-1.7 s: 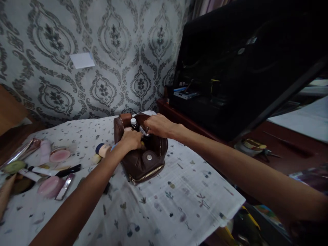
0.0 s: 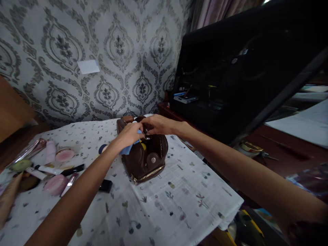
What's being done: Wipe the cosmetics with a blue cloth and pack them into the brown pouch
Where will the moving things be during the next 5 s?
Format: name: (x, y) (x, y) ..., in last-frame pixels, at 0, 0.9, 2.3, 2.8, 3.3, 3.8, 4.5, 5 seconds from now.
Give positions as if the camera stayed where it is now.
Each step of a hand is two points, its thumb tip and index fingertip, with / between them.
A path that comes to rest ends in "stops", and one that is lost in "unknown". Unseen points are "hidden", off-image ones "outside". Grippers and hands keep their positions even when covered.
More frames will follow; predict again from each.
blue cloth: (128, 147) (96, 181) (39, 202) (46, 196) (89, 193) (96, 187) (83, 221) (83, 221)
round pink jar: (56, 184) (56, 184) (56, 184) (52, 183) (98, 189) (101, 190) (93, 194) (88, 198)
left hand: (141, 134)/(142, 132) (105, 169)/(104, 170) (39, 178)/(40, 173) (58, 180)/(53, 175) (100, 192)/(97, 177) (96, 190)/(102, 178) (90, 177)/(98, 179) (80, 177)/(91, 180)
right hand: (147, 134)/(141, 127) (125, 179)/(122, 166) (104, 188)/(99, 180) (103, 192)/(99, 179) (96, 202)/(95, 176) (94, 204)/(97, 183) (87, 215)/(92, 177) (85, 220)/(88, 182)

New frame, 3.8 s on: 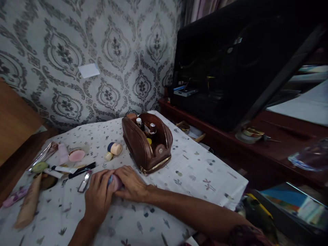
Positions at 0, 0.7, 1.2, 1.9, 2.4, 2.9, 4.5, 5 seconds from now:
blue cloth: (111, 180) (103, 210) (103, 209) (106, 207) (129, 179) (139, 159) (140, 147) (139, 147)
round pink jar: (116, 182) (109, 186) (106, 189) (113, 178) (134, 151) (147, 136) hidden hidden
left hand: (112, 182)/(115, 172) (104, 172)/(111, 174) (96, 172)/(105, 175) (105, 177)/(111, 172) (121, 146)/(129, 153) (137, 129)/(138, 143) (143, 145)/(144, 141) (142, 146)/(144, 140)
right hand: (110, 195)/(111, 177) (107, 204)/(106, 171) (105, 207)/(105, 175) (109, 194)/(111, 167) (130, 165)/(132, 139) (145, 145)/(147, 127) unknown

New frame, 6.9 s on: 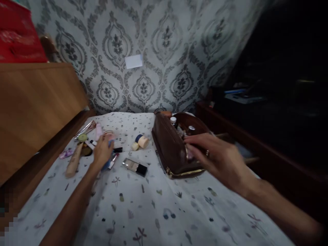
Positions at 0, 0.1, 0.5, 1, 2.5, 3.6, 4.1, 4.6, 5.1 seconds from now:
blue cloth: (108, 160) (103, 158) (101, 153) (126, 173) (129, 182) (136, 183) (136, 185) (128, 194) (134, 190)
clear powder jar with pink and rose-gold lid: (110, 136) (110, 136) (111, 135) (134, 161) (139, 172) (141, 170) (141, 173) (135, 178) (139, 177)
left hand: (112, 141)/(112, 136) (110, 138)/(108, 131) (114, 134)/(112, 133) (131, 153)/(133, 146) (128, 158)/(132, 168) (145, 187)/(137, 159) (142, 182)/(141, 165) (131, 172)/(138, 164) (140, 185)/(138, 162)
right hand: (187, 147)/(182, 146) (176, 167)/(170, 167) (141, 185)/(141, 188) (135, 175)/(137, 165) (137, 180)/(138, 173) unknown

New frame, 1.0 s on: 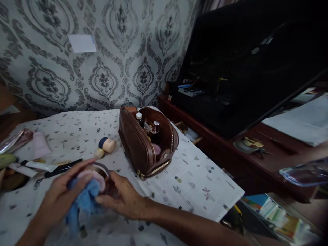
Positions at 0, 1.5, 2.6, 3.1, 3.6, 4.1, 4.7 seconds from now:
blue cloth: (82, 202) (88, 210) (100, 206) (101, 208) (87, 230) (96, 220) (100, 216)
clear powder jar with pink and rose-gold lid: (93, 179) (104, 188) (106, 186) (107, 189) (97, 202) (102, 198) (103, 190)
left hand: (87, 170)/(92, 158) (85, 177)/(94, 186) (112, 207)/(98, 173) (107, 203)/(106, 178) (86, 201)/(100, 181) (105, 207)/(99, 179) (101, 201)/(96, 174)
right hand: (93, 202)/(99, 182) (100, 202)/(103, 189) unknown

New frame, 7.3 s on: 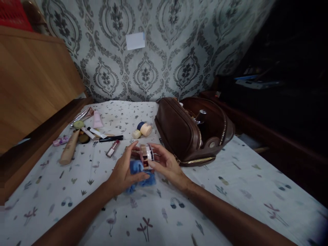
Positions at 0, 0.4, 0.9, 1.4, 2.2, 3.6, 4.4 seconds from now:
blue cloth: (140, 176) (140, 173) (135, 168) (137, 171) (132, 175) (134, 179) (131, 180)
clear powder jar with pink and rose-gold lid: (147, 156) (148, 158) (145, 160) (148, 162) (148, 157) (142, 172) (142, 168)
left hand: (149, 173)/(138, 141) (149, 171)/(144, 145) (150, 173)/(143, 144) (147, 171)/(144, 147) (147, 163)/(144, 150) (130, 156)/(142, 150) (136, 151)/(139, 159)
right hand: (148, 161)/(146, 146) (150, 156)/(144, 149) (150, 159)/(143, 150) (153, 159)/(142, 154) (151, 156)/(145, 156) (141, 184)/(140, 158) (137, 182)/(140, 153)

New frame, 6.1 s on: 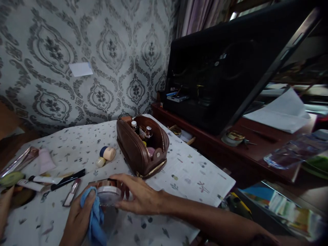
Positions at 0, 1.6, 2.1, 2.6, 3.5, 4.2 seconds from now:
blue cloth: (94, 217) hidden (122, 162) stops
clear powder jar with pink and rose-gold lid: (108, 193) (158, 134) (159, 137) (157, 142) (156, 145) hidden
left hand: (98, 185)/(100, 189) (142, 154)/(150, 156) (150, 171)/(150, 158) (150, 169)/(147, 160) (150, 167)/(145, 163) (157, 164)/(147, 159)
right hand: (114, 208)/(107, 180) (158, 139)/(155, 131) (159, 142)/(157, 136) (160, 146)/(156, 140) (157, 146)/(156, 142) (157, 141)/(158, 142)

